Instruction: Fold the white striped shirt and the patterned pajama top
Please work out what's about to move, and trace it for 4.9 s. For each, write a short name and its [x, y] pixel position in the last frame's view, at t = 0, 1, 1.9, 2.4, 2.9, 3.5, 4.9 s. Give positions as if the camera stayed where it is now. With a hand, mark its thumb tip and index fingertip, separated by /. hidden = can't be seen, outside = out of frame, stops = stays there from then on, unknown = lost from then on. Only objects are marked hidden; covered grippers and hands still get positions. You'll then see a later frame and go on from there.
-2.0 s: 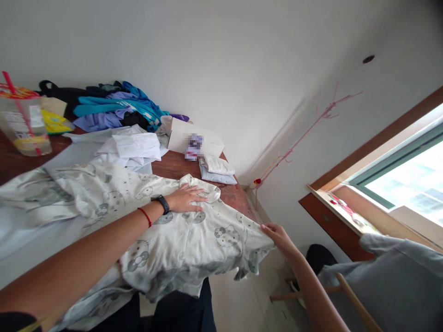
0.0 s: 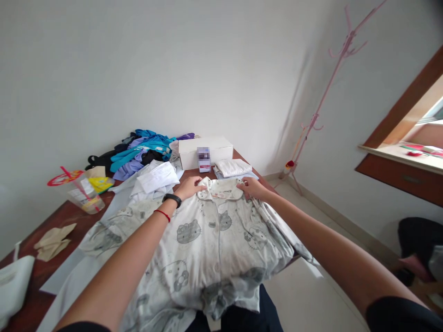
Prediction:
white patterned pajama top: [208, 242] [212, 245] [217, 255] [224, 252] [218, 258] [207, 263] [210, 250]
left hand: [207, 187]/[204, 185] [241, 232]/[240, 212] [240, 233]/[243, 216] [241, 234]/[245, 222] [234, 214]/[235, 196] [210, 206]/[211, 200] unknown
right hand: [236, 186]/[241, 189] [272, 202]/[277, 199] [361, 175]/[361, 182] unknown

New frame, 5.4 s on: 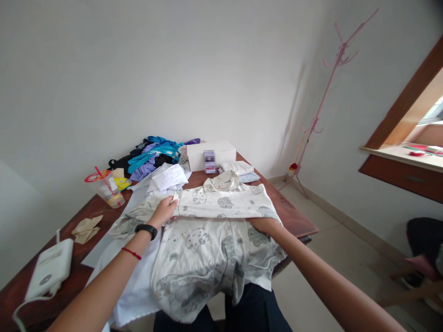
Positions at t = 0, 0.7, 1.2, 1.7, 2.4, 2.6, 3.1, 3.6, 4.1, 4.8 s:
left hand: [178, 200]/[179, 202] [176, 209]/[177, 202] [181, 218]/[179, 207] [164, 214]/[162, 209] [137, 218]/[136, 213] [142, 216]/[137, 209] [148, 223]/[144, 212] [151, 226]/[150, 218] [154, 228]/[154, 220] [153, 230]/[155, 221]
right hand: [244, 211]/[243, 199] [244, 239]/[240, 222] [251, 214]/[248, 210] [248, 220]/[247, 207] stops

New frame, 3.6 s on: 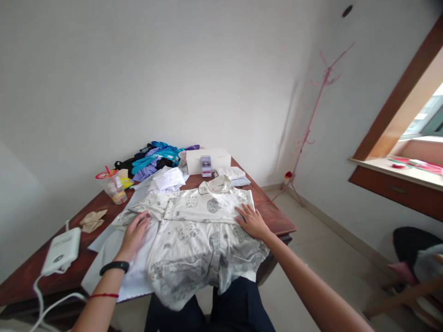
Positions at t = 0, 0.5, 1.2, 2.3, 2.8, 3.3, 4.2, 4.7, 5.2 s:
left hand: [151, 219]/[150, 212] [153, 221]/[154, 215] [152, 222]/[154, 216] [148, 219]/[149, 214] [140, 200]/[130, 199] [146, 193]/[131, 184] [110, 192]/[75, 187] unknown

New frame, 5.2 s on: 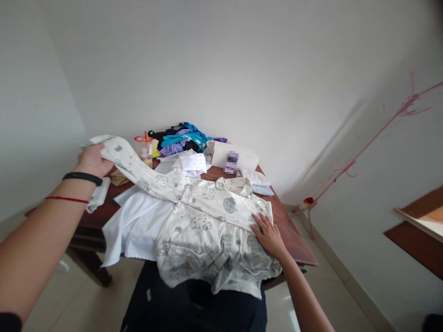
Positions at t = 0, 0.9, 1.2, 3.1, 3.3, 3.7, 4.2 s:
left hand: [107, 133]/[113, 133] [251, 209]/[250, 185] [249, 266]/[265, 245] [205, 219]/[202, 214] [203, 222]/[202, 212] [194, 188]/[189, 189] [192, 196]/[193, 183]
right hand: [252, 226]/[253, 215] [253, 194]/[240, 197] [243, 201]/[240, 201] [269, 214]/[272, 211] [268, 215]/[272, 213] [268, 215]/[273, 215] [268, 215]/[269, 210]

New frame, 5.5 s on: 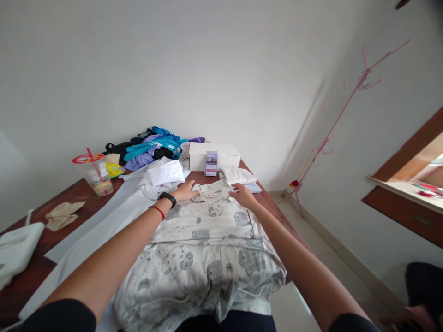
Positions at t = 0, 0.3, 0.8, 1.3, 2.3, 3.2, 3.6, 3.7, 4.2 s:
white patterned pajama top: [204, 247] [207, 243] [208, 239] [209, 238] [205, 242] [205, 252] [206, 252] [208, 248] [204, 252]
left hand: [200, 191]/[197, 182] [201, 187]/[195, 179] [201, 185]/[197, 190] [199, 176]/[195, 181] [180, 229]/[184, 213] [169, 250]/[173, 238] [216, 202]/[217, 199] [211, 191]/[214, 192] [196, 195]/[203, 195]
right hand: [230, 193]/[231, 188] [227, 191]/[230, 187] [228, 188]/[233, 192] [231, 179]/[232, 181] [247, 209]/[248, 203] [261, 228]/[262, 231] [251, 214]/[252, 216] [247, 212]/[250, 215] [216, 206]/[221, 206]

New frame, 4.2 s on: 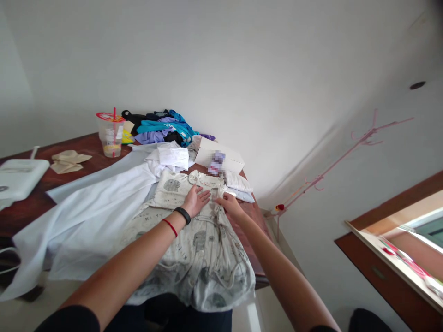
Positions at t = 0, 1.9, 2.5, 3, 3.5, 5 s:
white patterned pajama top: [190, 238] [180, 239] [180, 235] [183, 232] [187, 228] [184, 227]
right hand: [214, 200]/[218, 201] [207, 234]/[205, 234] unknown

